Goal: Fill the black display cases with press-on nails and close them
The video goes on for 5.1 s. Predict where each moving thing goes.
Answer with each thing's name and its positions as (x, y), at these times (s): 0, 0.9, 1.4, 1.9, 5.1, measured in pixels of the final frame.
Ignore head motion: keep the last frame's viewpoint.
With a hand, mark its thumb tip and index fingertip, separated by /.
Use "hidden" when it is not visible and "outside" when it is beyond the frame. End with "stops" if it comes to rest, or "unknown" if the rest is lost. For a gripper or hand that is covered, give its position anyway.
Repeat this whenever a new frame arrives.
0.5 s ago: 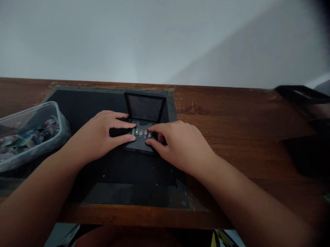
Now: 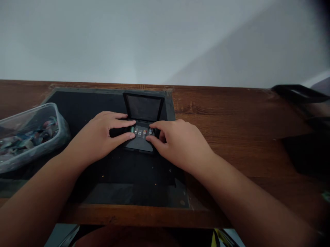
left hand: (137, 133)/(135, 123) (139, 134)/(140, 126) (139, 136)/(138, 119) (133, 134)/(134, 125) (141, 135)/(115, 130)
right hand: (151, 136)/(151, 131) (147, 136)/(141, 128) (147, 137)/(144, 127) (154, 138)/(152, 132) unknown

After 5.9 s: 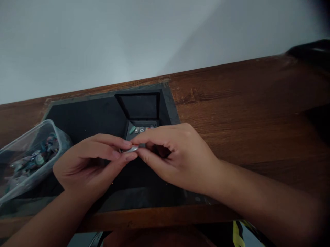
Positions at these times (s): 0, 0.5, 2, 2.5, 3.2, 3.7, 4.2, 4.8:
blue and silver press-on nail: (133, 148) (131, 146) (135, 145) (134, 143) (135, 145) (143, 144) hidden hidden
beige dark-tipped press-on nail: (124, 151) (123, 149) (126, 141) (119, 133) (120, 146) (125, 138) (130, 136) hidden
left hand: (134, 150)/(121, 161) (130, 147)/(118, 156) (127, 142)/(123, 145) (116, 135)/(121, 130) (124, 139)/(118, 143) (124, 139)/(125, 140) (125, 135)/(134, 134) (132, 147)/(141, 149)
right hand: (137, 146)/(129, 149) (137, 143)/(131, 144) (137, 145)/(143, 157) (137, 144)/(140, 150) (138, 145)/(140, 151) (146, 142)/(146, 148) (154, 142)/(148, 146) (152, 147)/(148, 153)

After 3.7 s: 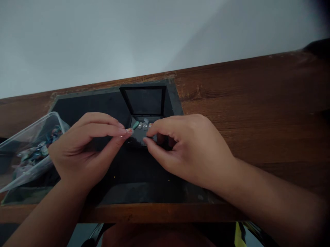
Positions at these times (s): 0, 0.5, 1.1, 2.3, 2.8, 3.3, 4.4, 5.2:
blue and silver press-on nail: (146, 139) hidden hidden (141, 144) (140, 143) (143, 139) stops
beige dark-tipped press-on nail: (129, 131) (133, 130) hidden hidden (136, 139) (137, 137) stops
left hand: (128, 133)/(128, 133) (129, 129)/(138, 129) (135, 142)/(143, 144) (137, 143)/(140, 139) (135, 141)/(138, 136) (134, 140)/(137, 135) (136, 141)/(139, 133) (132, 137)/(133, 129)
right hand: (149, 137)/(149, 144) (158, 137)/(151, 141) (155, 143)/(150, 149) (147, 140)/(139, 145) (146, 139)/(140, 142) (154, 123)/(147, 124) (150, 124)/(148, 128) (153, 136)/(150, 142)

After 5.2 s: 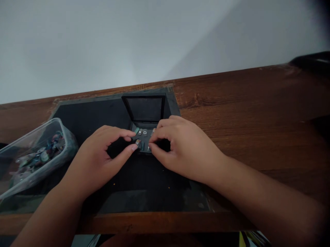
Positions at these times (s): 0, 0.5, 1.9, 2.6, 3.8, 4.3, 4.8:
left hand: (133, 144)/(133, 136) (132, 145)/(136, 133) (132, 145)/(132, 136) (132, 146)/(132, 139) (135, 147)/(136, 141) stops
right hand: (153, 142)/(151, 149) (152, 148)/(149, 150) (156, 144)/(147, 150) (155, 141)/(142, 150) (151, 145)/(144, 148) (148, 145)/(141, 146) (148, 145)/(141, 146)

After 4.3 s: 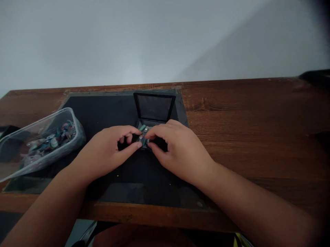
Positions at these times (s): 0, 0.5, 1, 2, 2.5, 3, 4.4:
left hand: (139, 142)/(140, 139) (140, 142)/(139, 137) (140, 143)/(138, 138) (140, 144)/(135, 143) (140, 144)/(135, 146) (139, 143)/(134, 148) (138, 142)/(138, 137)
right hand: (153, 142)/(146, 142) (152, 142)/(146, 142) (153, 142)/(147, 143) (153, 142)/(143, 134) (153, 142)/(143, 137) (153, 143)/(142, 138) (154, 133)/(149, 132)

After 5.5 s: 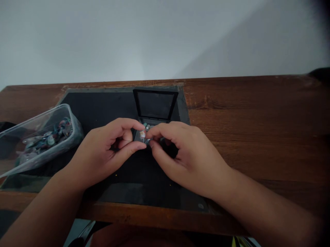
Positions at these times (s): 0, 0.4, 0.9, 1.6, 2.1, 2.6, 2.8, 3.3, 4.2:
left hand: (136, 138)/(142, 130) (135, 136)/(140, 127) (134, 135)/(139, 127) (135, 136)/(139, 128) (133, 135)/(138, 127) (140, 141)/(139, 136) (139, 140)/(139, 135) (139, 142)/(140, 137) (142, 143)/(145, 141)
right hand: (154, 140)/(143, 143) (156, 139)/(144, 141) (154, 141)/(142, 145) (151, 140)/(142, 143) (155, 136)/(146, 138) (159, 130)/(150, 133) (156, 138)/(150, 141) (151, 144)/(146, 145) (155, 143)/(150, 142)

